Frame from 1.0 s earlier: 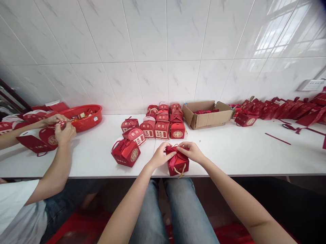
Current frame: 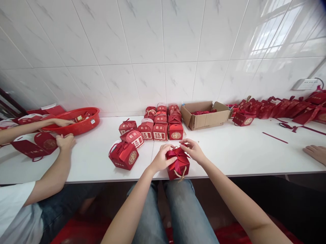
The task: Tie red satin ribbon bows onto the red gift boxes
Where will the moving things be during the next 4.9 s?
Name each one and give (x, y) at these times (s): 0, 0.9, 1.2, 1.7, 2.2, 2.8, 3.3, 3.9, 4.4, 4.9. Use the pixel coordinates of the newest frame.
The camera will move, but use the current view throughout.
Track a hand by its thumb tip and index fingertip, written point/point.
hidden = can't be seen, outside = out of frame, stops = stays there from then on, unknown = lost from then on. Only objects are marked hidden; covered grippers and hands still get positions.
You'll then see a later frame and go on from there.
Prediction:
red gift box with bow and gold handle: (178, 165) (178, 165) (178, 165) (178, 165) (178, 165) (177, 165) (176, 164) (175, 163) (173, 164) (239, 127)
left hand: (176, 158)/(174, 154) (172, 153)/(170, 155) (171, 150)/(169, 155) (174, 153)/(169, 155) (174, 152)/(168, 155) (176, 156)/(173, 151) (176, 155)/(171, 149) (162, 153)/(157, 145) (160, 163)/(160, 157) (159, 163)/(160, 157)
right hand: (180, 145)/(180, 144) (195, 146)/(193, 145) (175, 155)/(174, 155) (177, 156)/(176, 157) (182, 150)/(179, 148) (185, 151)/(186, 150) (186, 152)/(184, 148) (190, 161)/(186, 144) (178, 177)/(174, 152) (207, 159)/(221, 153)

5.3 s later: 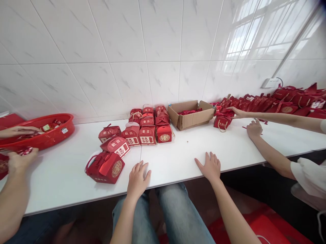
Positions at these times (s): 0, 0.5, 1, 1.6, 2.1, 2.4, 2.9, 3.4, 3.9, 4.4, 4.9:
red gift box with red cord handle: (105, 167) (105, 167) (135, 168) (162, 148) stops
left hand: (149, 170)/(149, 164) (118, 170)/(77, 170) (147, 172)/(124, 162) (156, 171)/(143, 163) stops
right hand: (197, 159)/(207, 153) (197, 160)/(207, 154) (197, 160)/(207, 154) (198, 159)/(208, 153) (199, 159)/(208, 153) (199, 159)/(208, 154) (198, 158)/(207, 152) (198, 158)/(208, 152) (198, 158)/(207, 152) (198, 159)/(207, 153) (193, 152)/(195, 147)

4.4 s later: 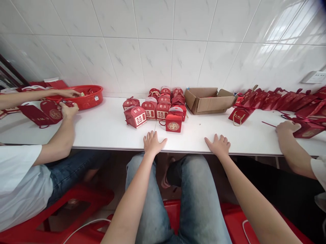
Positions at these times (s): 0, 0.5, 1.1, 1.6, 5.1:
bunch of red satin ribbons: (205, 96) (205, 96) (205, 96) (205, 96) (233, 83)
right hand: (206, 138)/(216, 135) (202, 131)/(205, 128) (199, 119)/(200, 120) (198, 122)/(197, 123) (253, 68)/(246, 64)

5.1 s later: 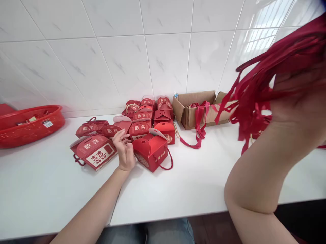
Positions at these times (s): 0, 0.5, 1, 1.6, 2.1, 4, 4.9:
bunch of red satin ribbons: (262, 85) (210, 117) (205, 135) (202, 133) (198, 154) (197, 155) (193, 154)
right hand: (325, 39)/(304, 31) (213, 82)/(207, 87) (205, 105)/(207, 105) (197, 106)/(200, 108) (207, 108)/(210, 107) unknown

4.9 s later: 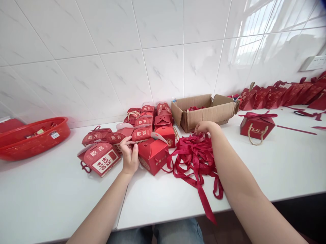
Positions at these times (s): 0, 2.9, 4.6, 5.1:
bunch of red satin ribbons: (194, 156) (185, 166) (199, 137) (199, 135)
left hand: (136, 145)/(131, 138) (137, 145)/(134, 139) (197, 175)/(194, 160) (188, 138)/(189, 138)
right hand: (197, 135)/(195, 135) (218, 229)/(232, 160) (207, 124)/(196, 131) (214, 122)/(204, 124)

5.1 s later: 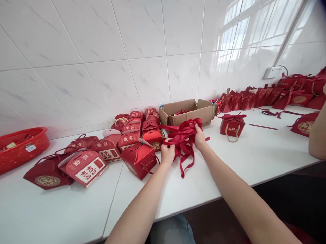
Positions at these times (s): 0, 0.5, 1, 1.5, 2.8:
bunch of red satin ribbons: (184, 138) (189, 141) (184, 147) stops
single red satin ribbon: hidden hidden hidden (166, 142) (95, 225)
left hand: (174, 141)/(174, 141) (183, 153)/(181, 140) (173, 142)/(174, 142) (173, 141)/(173, 135) (24, 197)/(73, 184)

